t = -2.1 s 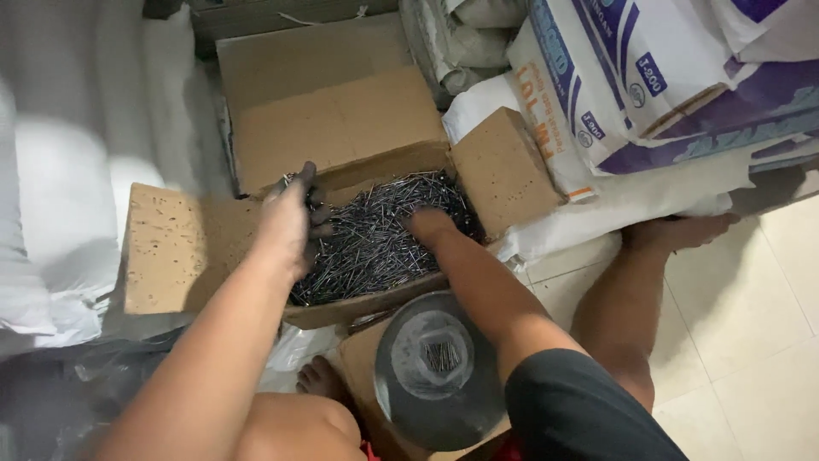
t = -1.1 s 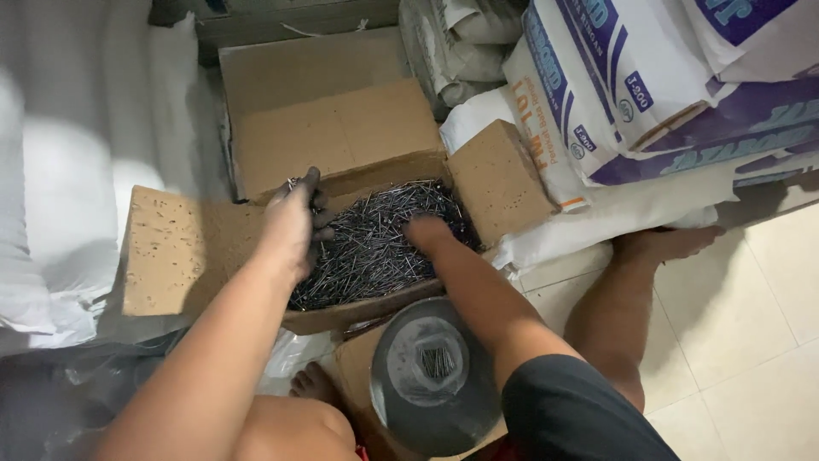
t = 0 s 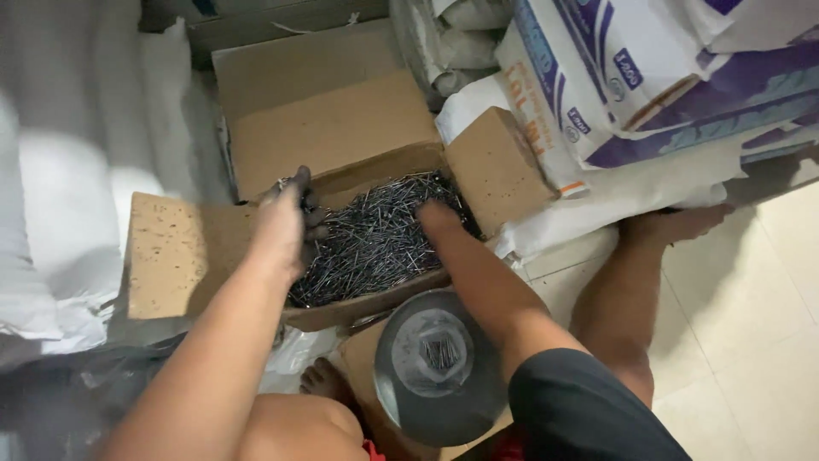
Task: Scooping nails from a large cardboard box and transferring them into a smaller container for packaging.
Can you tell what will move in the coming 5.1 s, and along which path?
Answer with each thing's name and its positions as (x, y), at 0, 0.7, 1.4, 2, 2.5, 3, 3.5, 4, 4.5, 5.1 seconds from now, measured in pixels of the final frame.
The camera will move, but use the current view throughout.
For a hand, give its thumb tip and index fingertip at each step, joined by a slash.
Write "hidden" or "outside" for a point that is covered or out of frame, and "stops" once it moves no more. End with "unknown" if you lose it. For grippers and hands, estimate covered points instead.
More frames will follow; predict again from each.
bunch of steel nails: (289, 192) (291, 190) (292, 190) (315, 203) (361, 233) (368, 201) (374, 192) (388, 190) (421, 237) (430, 273)
left hand: (303, 167)/(305, 186) (301, 168)/(300, 186) (303, 168)/(304, 186) (322, 181)/(334, 200) (348, 163)/(397, 186) (376, 176)/(382, 202) (378, 173)/(387, 202) (387, 172)/(412, 203) (425, 207)/(442, 225) (440, 246)/(440, 245)
right hand: (429, 218)/(430, 221) (441, 204)/(441, 212) (438, 202)/(438, 213) (426, 186)/(428, 168) (383, 232)/(375, 218) (373, 188)/(366, 178) (386, 185)/(381, 159) (396, 183)/(377, 167) (401, 237)/(406, 184) (433, 372)/(439, 238)

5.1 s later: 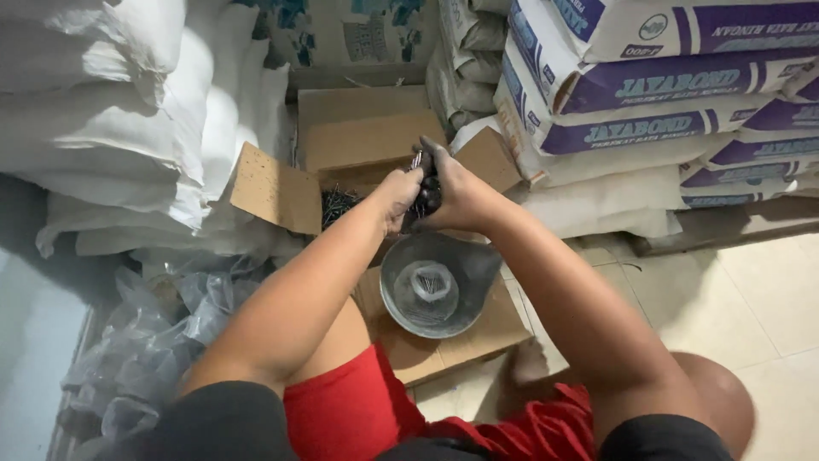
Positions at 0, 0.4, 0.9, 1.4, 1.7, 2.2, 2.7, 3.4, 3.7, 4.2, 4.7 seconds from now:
bunch of steel nails: (420, 179) (394, 185) (393, 203) (385, 213) (380, 213) (381, 214) (385, 201) (393, 206) (397, 211) (411, 237) (414, 230)
left hand: (430, 171)/(432, 182) (401, 182)/(402, 203) (385, 160)/(400, 188) (382, 178)/(394, 190) (382, 184)/(388, 194) (380, 183)/(391, 195) (386, 160)/(398, 181) (383, 171)/(406, 188) (387, 177)/(416, 193) (399, 199)/(427, 215) (407, 186)/(430, 202)
right hand: (410, 230)/(426, 140) (425, 206)/(440, 159) (491, 159)/(490, 182) (483, 154)/(476, 155) (485, 156)/(480, 163) (496, 174)/(487, 186) (471, 156)/(453, 160) (473, 171)/(468, 171) (481, 171)/(475, 183) (419, 276)/(425, 193) (413, 262)/(413, 203)

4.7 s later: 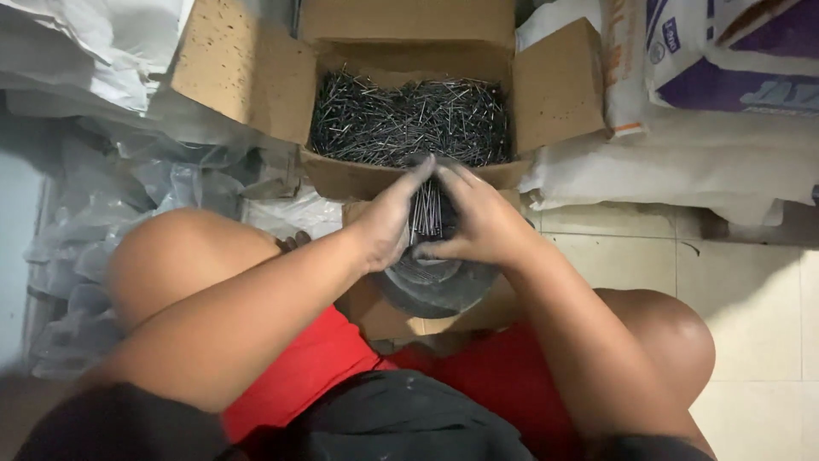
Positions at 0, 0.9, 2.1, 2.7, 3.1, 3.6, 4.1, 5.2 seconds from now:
small clear plastic bag of nails: (427, 260) (431, 247) (437, 232) (428, 267) stops
left hand: (430, 152)/(458, 175) (414, 229)/(406, 225) (412, 223)/(406, 220) (413, 151)/(442, 183) (422, 154)/(457, 192) (448, 183)/(456, 200) (451, 239)/(457, 230) (417, 166)/(426, 184)
right hand: (417, 253)/(433, 173) (453, 228)/(456, 222) (466, 218)/(469, 208) (419, 256)/(453, 161) (423, 253)/(439, 181) (447, 203)/(457, 193) (449, 205)/(454, 195) (516, 176)/(518, 165)

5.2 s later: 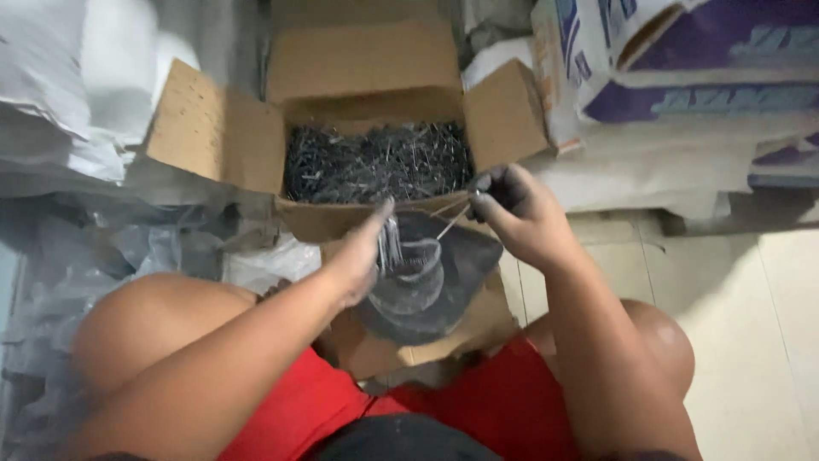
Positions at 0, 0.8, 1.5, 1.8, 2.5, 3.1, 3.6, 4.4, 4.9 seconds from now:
bunch of steel nails: (389, 245) (384, 228) (413, 264) (408, 254) (410, 255) (364, 209) (393, 252) (400, 234) (405, 243)
small clear plastic bag of nails: (415, 262) (415, 262) (415, 262) (415, 262) (415, 262) (415, 262) (413, 275) (409, 297) (409, 297)
left hand: (387, 205)/(399, 220) (400, 229)/(394, 240) (411, 213)/(422, 240) (399, 207)/(434, 235) (430, 256)/(430, 253) (376, 214)/(381, 218) (403, 253)/(387, 250) (381, 174)/(434, 209) (386, 185)/(438, 222)
right hand: (475, 204)/(476, 194) (451, 224)/(451, 210) (417, 237)/(420, 224) (438, 217)/(435, 203) (433, 233)/(437, 224) (439, 242)/(445, 229) (428, 299)/(426, 297) (445, 219)/(447, 199) (432, 228)/(435, 212)

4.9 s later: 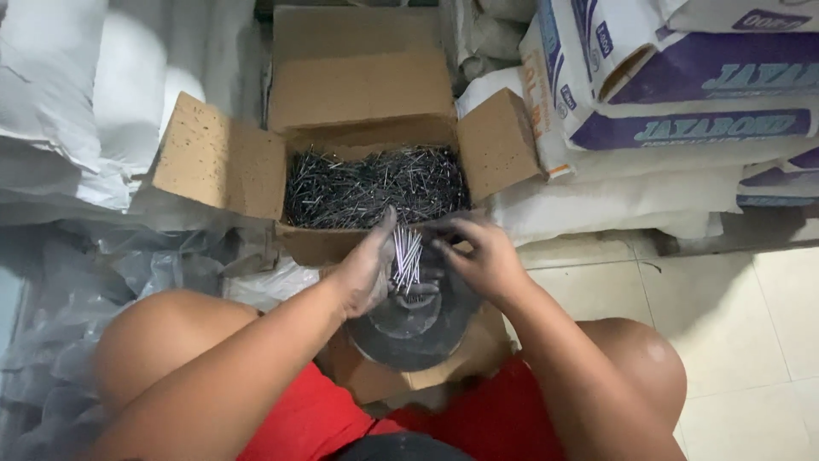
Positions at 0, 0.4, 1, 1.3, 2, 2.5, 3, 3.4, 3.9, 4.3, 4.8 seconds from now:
bunch of steel nails: (407, 257) (414, 273) (421, 288) (410, 266) (402, 247) (402, 242) (404, 248) (402, 249) (402, 254) (424, 286) (429, 293)
left hand: (389, 203)/(438, 237) (401, 222)/(441, 250) (410, 230)/(448, 284) (376, 214)/(438, 239) (374, 207)/(429, 229) (377, 201)/(413, 221) (383, 193)/(412, 227) (376, 208)/(429, 226) (393, 201)/(425, 224) (416, 233)/(453, 266) (429, 243)/(451, 267)
right hand: (432, 242)/(435, 228) (435, 259)/(434, 234) (431, 257)/(431, 249) (455, 239)/(454, 227) (425, 263)/(424, 268) (407, 280)/(407, 265) (410, 278)/(414, 279) (415, 279)/(417, 272) (420, 283)/(419, 268) (438, 265)/(440, 251) (444, 269)/(441, 255)

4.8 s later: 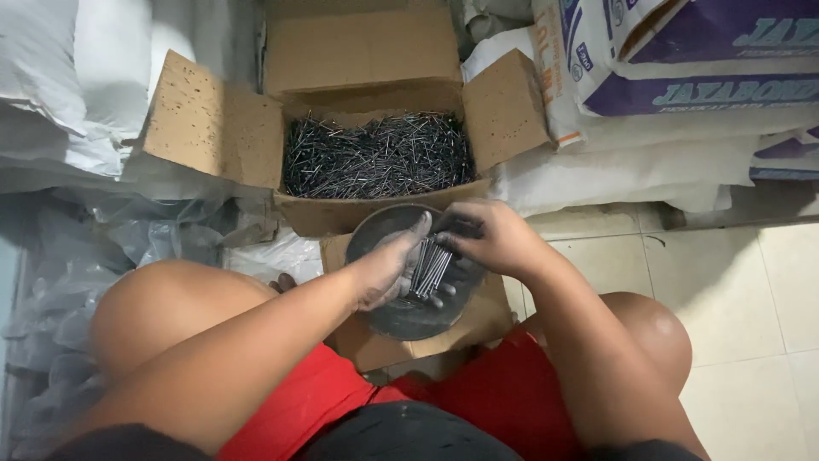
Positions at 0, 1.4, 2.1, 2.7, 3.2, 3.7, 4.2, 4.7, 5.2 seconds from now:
bunch of steel nails: (430, 269) (414, 248) (412, 218) (424, 258) (428, 269) (413, 224) (424, 266) stops
left hand: (431, 216)/(454, 242) (427, 193)/(428, 211) (373, 178)/(440, 215) (416, 192)/(457, 242) (419, 210)/(455, 260) (385, 179)/(435, 218) (421, 205)/(462, 257) (419, 207)/(458, 257) (433, 209)/(453, 246)
right hand: (447, 243)/(443, 230) (449, 215)/(443, 204) (422, 250)/(407, 245) (443, 231)/(441, 210) (467, 216)/(464, 205) (404, 274)/(404, 272) (444, 245)/(442, 236) (458, 220)/(458, 216) (446, 224)/(456, 222)

